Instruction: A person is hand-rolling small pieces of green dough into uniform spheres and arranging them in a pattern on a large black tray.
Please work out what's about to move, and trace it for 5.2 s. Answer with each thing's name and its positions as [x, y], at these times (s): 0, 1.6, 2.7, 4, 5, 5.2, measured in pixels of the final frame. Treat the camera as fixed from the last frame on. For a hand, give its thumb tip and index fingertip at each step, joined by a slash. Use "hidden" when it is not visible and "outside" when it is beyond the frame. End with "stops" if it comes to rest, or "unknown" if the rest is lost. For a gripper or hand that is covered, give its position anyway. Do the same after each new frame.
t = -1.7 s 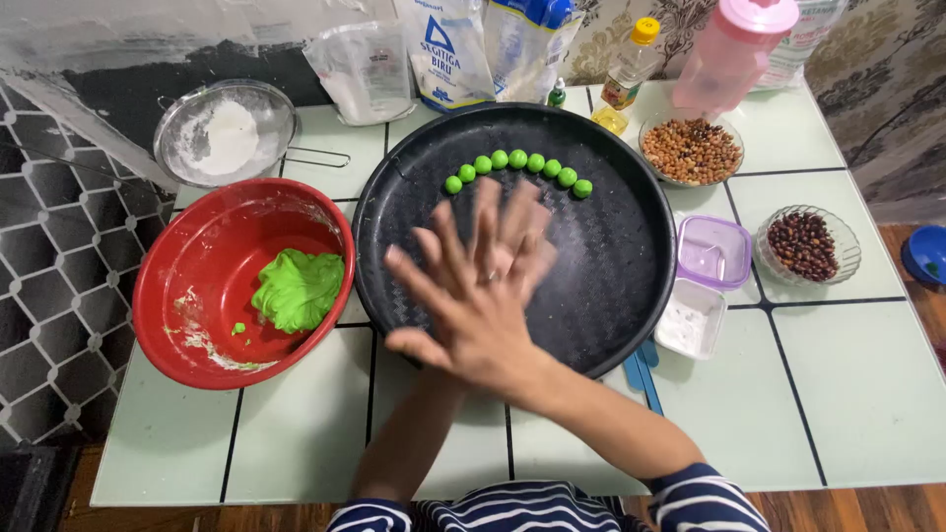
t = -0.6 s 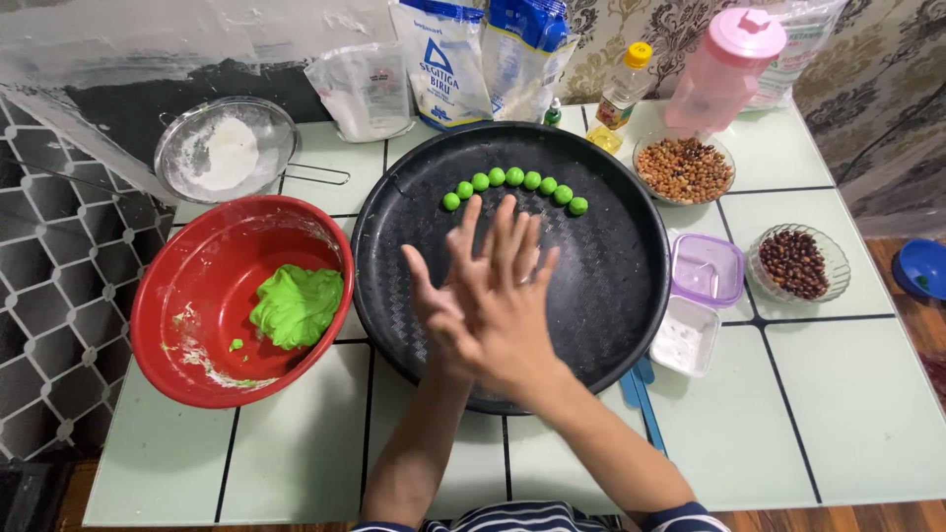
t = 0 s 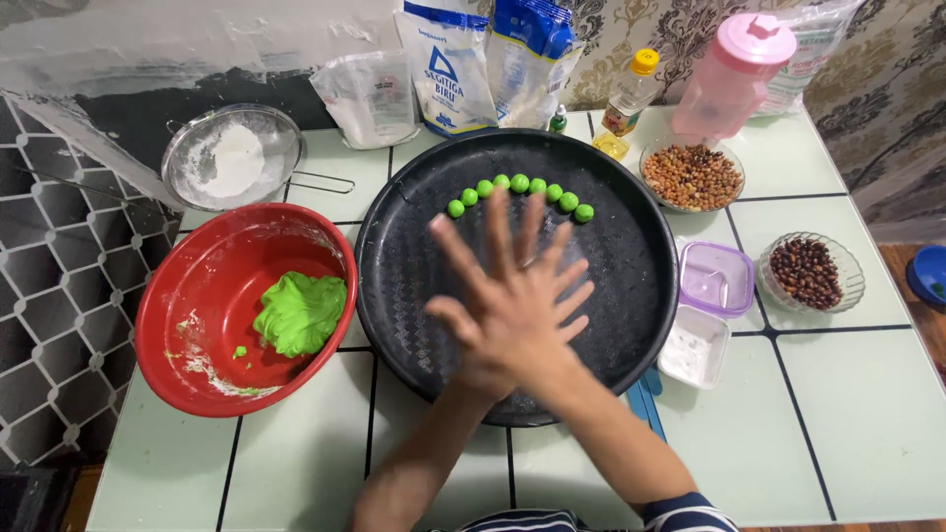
small green dough ball: hidden [509, 288] [577, 295] hidden hidden hidden
left hand: [432, 303]/[440, 222] [451, 271]/[501, 225] [579, 443]/[582, 306] [390, 282]/[463, 224] [413, 311]/[483, 252] [399, 294]/[446, 228]
right hand: [456, 283]/[476, 206] [490, 265]/[543, 188] [630, 232]/[570, 202] [435, 357]/[451, 271] [421, 340]/[430, 250] [436, 318]/[452, 235]

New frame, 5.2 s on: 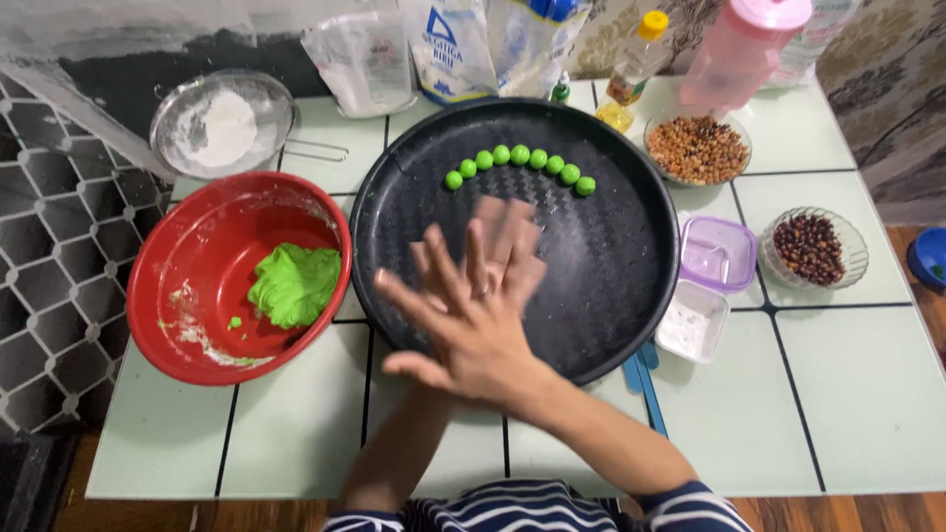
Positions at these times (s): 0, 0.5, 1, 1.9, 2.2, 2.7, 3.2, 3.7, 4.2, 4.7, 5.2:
small green dough ball: hidden hidden [467, 286] hidden hidden hidden [495, 308] [516, 304] [541, 300] [580, 313] [540, 292]
left hand: [396, 275]/[444, 208] [423, 239]/[507, 188] [378, 227]/[457, 167] [372, 243]/[449, 184] [389, 242]/[459, 182] [423, 272]/[505, 208] [416, 251]/[494, 212] [508, 326]/[515, 194] [583, 353]/[576, 224] [591, 414]/[591, 277] [512, 336]/[548, 230]
right hand: [434, 300]/[451, 215] [444, 251]/[474, 163] [430, 293]/[450, 205] [390, 322]/[400, 224] [396, 354]/[403, 260] [432, 275]/[462, 179] [674, 204]/[701, 139] [575, 262]/[534, 216] [608, 228]/[534, 198] [650, 240]/[605, 195] [615, 243]/[597, 188]

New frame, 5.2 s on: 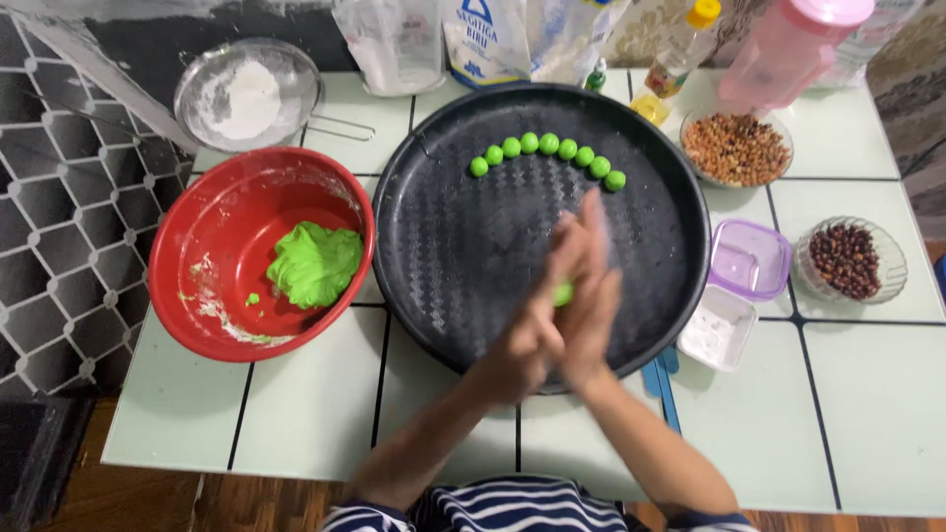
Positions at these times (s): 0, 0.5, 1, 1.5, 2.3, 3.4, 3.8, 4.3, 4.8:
left hand: [535, 340]/[574, 230] [465, 247]/[524, 206] [506, 312]/[505, 266] [405, 243]/[491, 192] [407, 269]/[459, 205] [397, 274]/[452, 214] [417, 251]/[483, 200] [410, 257]/[474, 205] [414, 255]/[486, 204]
right hand: [643, 248]/[625, 189] [507, 282]/[526, 202] [442, 308]/[459, 210] [441, 313]/[456, 212] [450, 298]/[484, 205] [434, 324]/[457, 234] [410, 345]/[422, 247] [411, 334]/[422, 239] [430, 323]/[438, 235]

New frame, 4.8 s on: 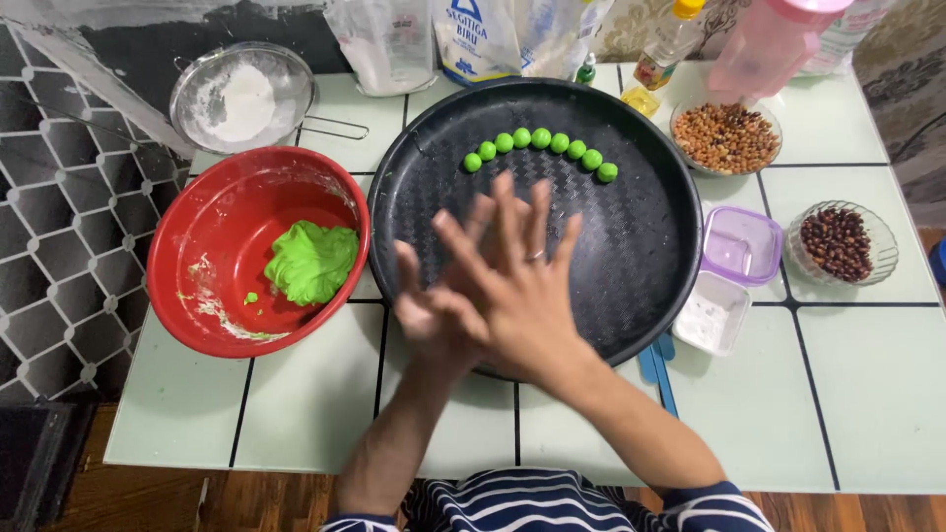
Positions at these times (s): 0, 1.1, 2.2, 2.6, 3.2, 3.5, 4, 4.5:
small green dough ball: hidden [538, 286] [504, 275] hidden hidden hidden hidden hidden
left hand: [410, 240]/[479, 188] [540, 362]/[548, 204] [440, 225]/[505, 171] [409, 269]/[454, 196] [420, 232]/[490, 185] [436, 241]/[519, 201] [431, 312]/[445, 224] [498, 240]/[535, 205]
right hand: [426, 306]/[432, 218] [579, 214]/[540, 182] [545, 265]/[545, 145] [466, 248]/[490, 151] [457, 277]/[476, 194] [464, 272]/[487, 191] [462, 286]/[482, 204] [470, 254]/[495, 173]

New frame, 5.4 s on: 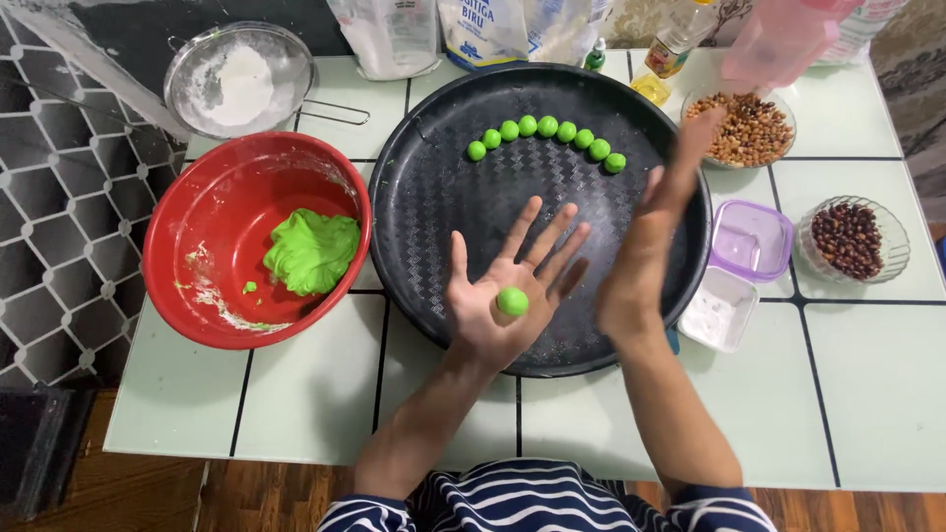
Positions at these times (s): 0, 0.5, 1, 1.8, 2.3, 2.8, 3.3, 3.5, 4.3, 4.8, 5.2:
small green dough ball: [511, 301] [500, 296] [510, 291] [524, 285] [455, 204] [454, 170] [456, 165] stops
left hand: [455, 230]/[538, 197] [411, 225]/[495, 180] [454, 237]/[526, 196] [467, 228]/[536, 222] [478, 219]/[473, 187] [467, 180]/[460, 154] [472, 179]/[454, 147] [468, 179]/[452, 148] [481, 194]/[474, 185] [466, 178]/[448, 165] [471, 171]/[446, 161]
right hand: [650, 220]/[681, 127] [462, 302]/[473, 208] [431, 324]/[437, 232] [551, 221]/[586, 121] [665, 195]/[720, 123] [688, 226]/[755, 144] [704, 228]/[748, 151] [700, 226]/[748, 150] [672, 200]/[685, 158] [522, 455]/[505, 449] unknown

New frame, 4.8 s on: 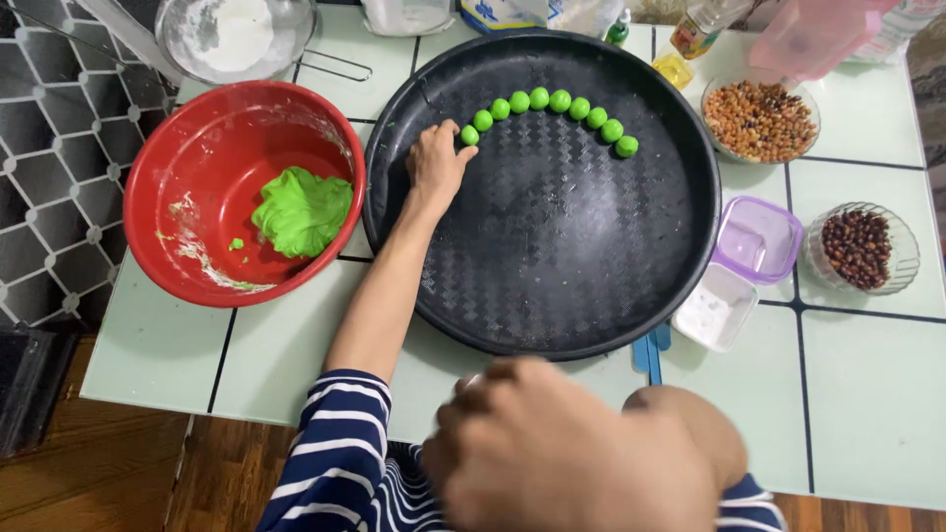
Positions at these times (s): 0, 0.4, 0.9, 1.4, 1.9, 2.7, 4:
left hand: [475, 149]/[457, 134] [480, 143]/[455, 129] [492, 204]/[489, 193] [334, 223]/[348, 191] [315, 210]/[327, 177] [288, 173]/[306, 168] [168, 116]/[148, 100]

